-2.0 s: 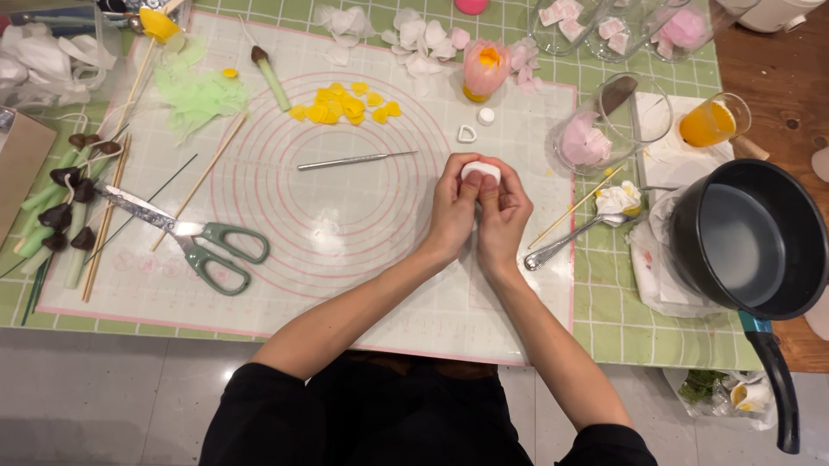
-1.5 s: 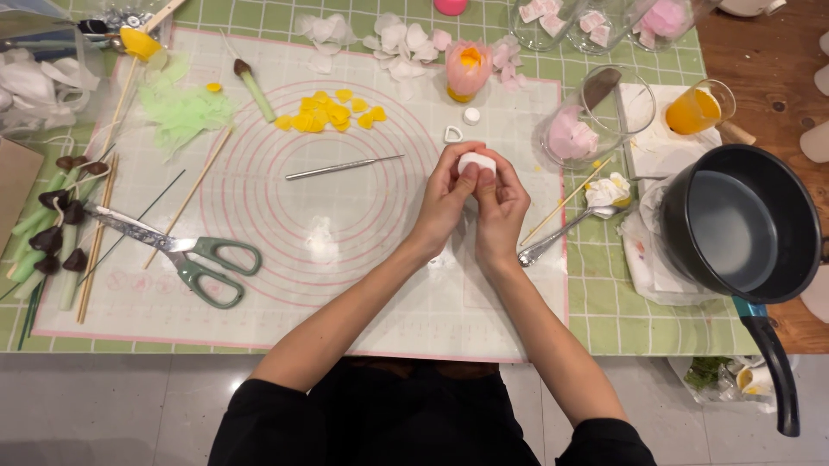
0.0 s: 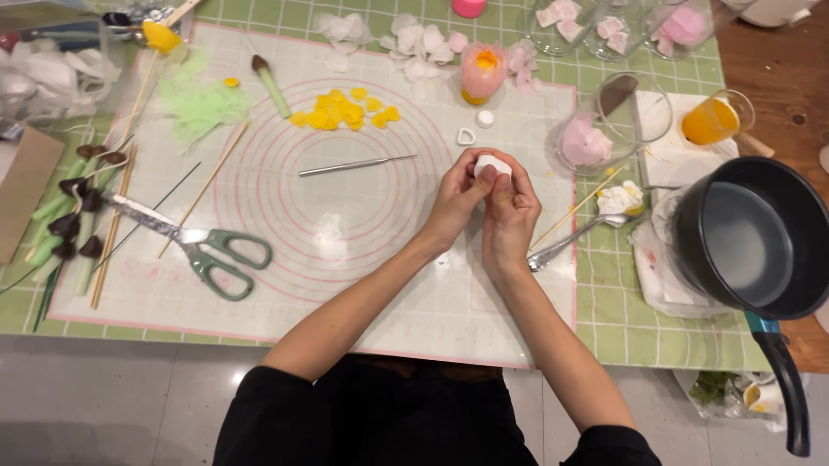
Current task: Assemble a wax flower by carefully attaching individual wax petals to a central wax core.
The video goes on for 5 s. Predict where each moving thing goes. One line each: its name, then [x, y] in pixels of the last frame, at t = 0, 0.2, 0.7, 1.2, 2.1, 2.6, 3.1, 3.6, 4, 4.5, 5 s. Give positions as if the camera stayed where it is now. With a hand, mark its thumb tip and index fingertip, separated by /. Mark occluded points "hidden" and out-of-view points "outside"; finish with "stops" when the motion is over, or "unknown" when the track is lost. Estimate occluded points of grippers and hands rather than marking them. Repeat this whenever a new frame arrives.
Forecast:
white teardrop petal mold half: [492, 164] [482, 167] [477, 165] hidden hidden hidden [485, 189] stops
white teardrop petal mold half: hidden hidden hidden [498, 166] [495, 169] [484, 173] [541, 165] [524, 165] [524, 165] hidden hidden
pink wax flower with yellow core: [483, 73] [483, 73] [483, 73] [483, 73] [483, 73] [483, 73] [483, 73] [483, 73] [486, 73] [549, 124] [512, 163]
left hand: [491, 170]/[497, 158] [483, 165]/[492, 159] [477, 160]/[490, 157] [495, 188]/[502, 144] [481, 172]/[485, 151] [472, 180]/[477, 163] [405, 113]/[394, 84] [496, 115]/[496, 32] [488, 99]/[494, 39] [542, 159]/[580, 83] [639, 112]/[650, 112]
right hand: [503, 172]/[493, 152] [491, 175]/[486, 155] [484, 171]/[483, 154] [520, 158]/[499, 142] [505, 172]/[495, 161] [487, 176]/[489, 166] [547, 164]/[549, 144] [552, 159]/[564, 140] [544, 157]/[540, 142] [567, 146]/[520, 145] [546, 151]/[511, 141]

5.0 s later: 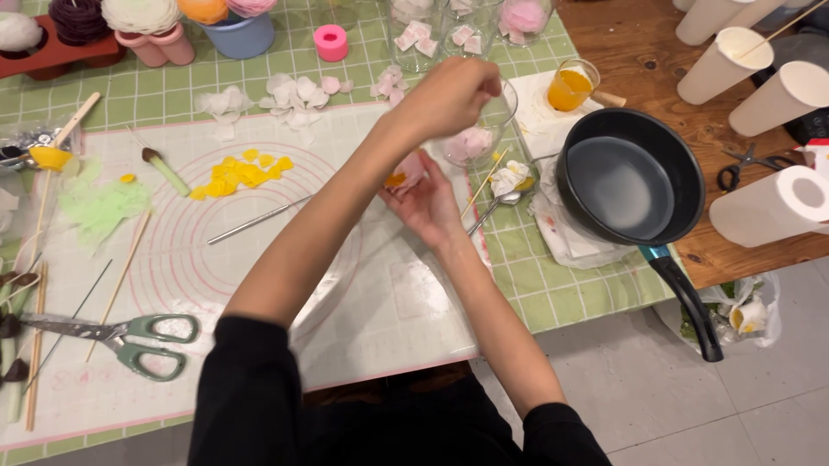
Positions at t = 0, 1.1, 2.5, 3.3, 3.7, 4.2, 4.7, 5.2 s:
pink wax flower with yellow core: [403, 173] [403, 175] [392, 167] [395, 164] [402, 165] [406, 161] [424, 167] [408, 163]
thin pale pink wax petal: hidden [514, 70] [621, 157] hidden hidden [609, 151] [620, 154] [619, 153]
left hand: [484, 95]/[494, 92] [507, 78]/[506, 65] [614, 156]/[628, 142] [588, 156]/[598, 156] [597, 155]/[603, 145] [609, 135]/[606, 125] [615, 143]/[628, 128] [606, 142]/[625, 128]
right hand: [426, 153]/[394, 154] [423, 158]/[390, 159] [417, 154]/[384, 149] [421, 150]/[386, 149] [429, 151]/[398, 147] [433, 145]/[407, 138] [445, 141]/[410, 152] [434, 144]/[395, 140]

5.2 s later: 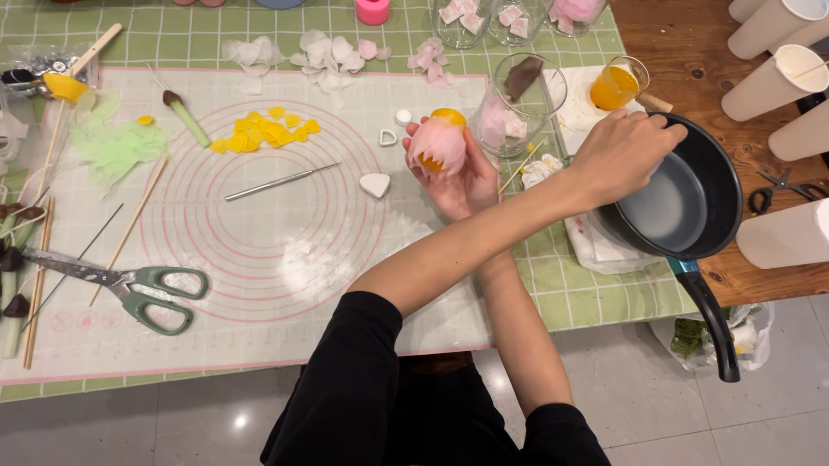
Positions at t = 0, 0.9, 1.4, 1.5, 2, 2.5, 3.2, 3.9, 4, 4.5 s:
pink wax flower with yellow core: [438, 145] [444, 153] [430, 153] [423, 151] [427, 155] [438, 153] [441, 156] [446, 156] stops
thin pale pink wax petal: [655, 166] [652, 164] [650, 166] [650, 167] [657, 169] [672, 155] [444, 108] [450, 149] stops
left hand: [643, 152]/[666, 141] [652, 153]/[656, 144] [650, 156]/[654, 147] [650, 156]/[652, 147] [656, 157]/[659, 149] [660, 147]/[659, 140] [434, 105]/[431, 97] [426, 160]/[438, 141] [424, 162]/[438, 143] [425, 169]/[436, 155]
right hand: [469, 129]/[427, 119] [470, 127]/[424, 125] [456, 141]/[424, 130] [452, 139]/[427, 132] [456, 136]/[430, 130] [467, 135]/[433, 127] [467, 132]/[438, 127] [466, 132]/[434, 130] [467, 129]/[435, 133] [457, 131]/[439, 138]

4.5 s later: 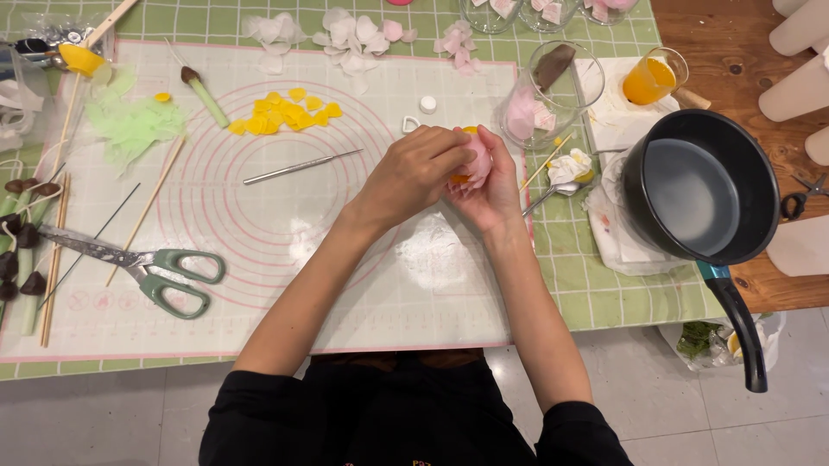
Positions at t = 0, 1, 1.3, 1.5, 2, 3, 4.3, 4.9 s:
pink wax flower with yellow core: [471, 160] [471, 166] [467, 167] [462, 163] [460, 170] [453, 173] [465, 147] [462, 148]
left hand: [451, 169]/[465, 155] [463, 179]/[476, 147] [459, 177]/[474, 137] [453, 176]/[468, 129] [456, 183]/[473, 133] [447, 148]/[455, 105] [467, 128]/[467, 119] [473, 122]/[480, 115]
right hand: [484, 129]/[465, 135] [486, 135]/[462, 136] [483, 136]/[454, 140] [494, 126]/[450, 131] [476, 137]/[449, 140] [468, 135]/[438, 139] [483, 132]/[452, 126] [486, 133]/[449, 127]

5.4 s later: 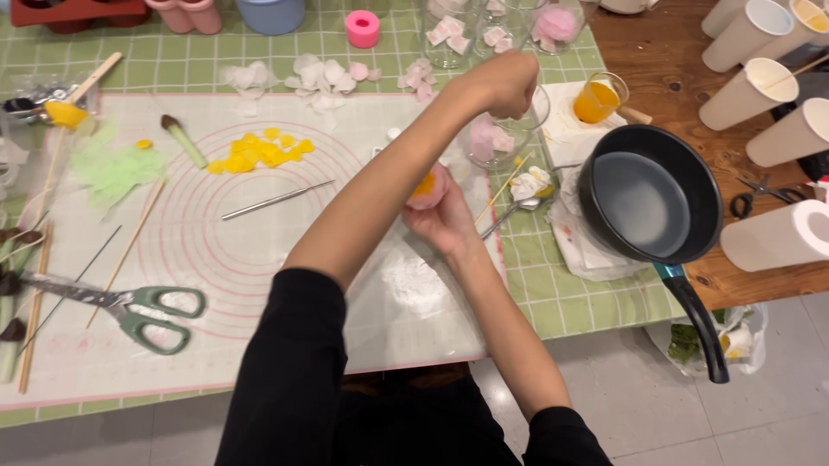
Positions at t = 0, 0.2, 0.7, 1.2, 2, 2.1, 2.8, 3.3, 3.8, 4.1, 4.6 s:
thin pale pink wax petal: hidden hidden hidden [601, 129] hidden hidden [429, 103] [430, 176] [432, 180] [433, 182] hidden
left hand: [516, 109]/[521, 105] [501, 135]/[504, 126] [503, 110]/[507, 112] [591, 119]/[600, 108] [627, 181]/[638, 176] [633, 174]/[641, 170] [413, 93]/[409, 90] [412, 171]/[416, 166] [404, 189]/[413, 183] [404, 190]/[415, 185] [420, 169]/[424, 149]
right hand: [431, 162]/[414, 163] [427, 164]/[405, 165] [441, 163]/[422, 166] [444, 161]/[414, 161] [448, 154]/[407, 160] [451, 155]/[412, 158] [451, 153]/[425, 150] [448, 152]/[413, 156] [440, 155]/[413, 163] [437, 160]/[417, 163] [446, 155]/[414, 159]

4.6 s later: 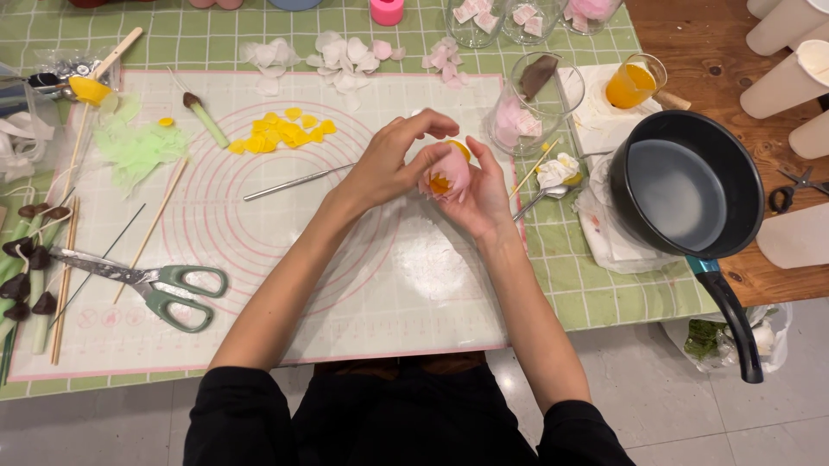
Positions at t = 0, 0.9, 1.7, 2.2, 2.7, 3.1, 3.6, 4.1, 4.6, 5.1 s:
pink wax flower with yellow core: [444, 170] [446, 171] [448, 173] [446, 176] [446, 178] [447, 174] [454, 162] [462, 154] [465, 160] [481, 153]
left hand: [447, 151]/[452, 130] [430, 126]/[445, 122] [437, 170]/[455, 140] [433, 178]/[452, 140] [435, 179]/[453, 142] [438, 179]/[454, 145] [449, 171]/[461, 132] [470, 128]/[473, 126] [488, 145]/[490, 140] [526, 70]/[524, 74]
right hand: [472, 139]/[439, 142] [467, 141]/[439, 138] [465, 143]/[441, 144] [462, 146]/[445, 143] [460, 151]/[446, 146] [472, 140]/[435, 149] [478, 139]/[439, 136] [474, 141]/[444, 136] [474, 141]/[440, 144] [480, 143]/[450, 149]

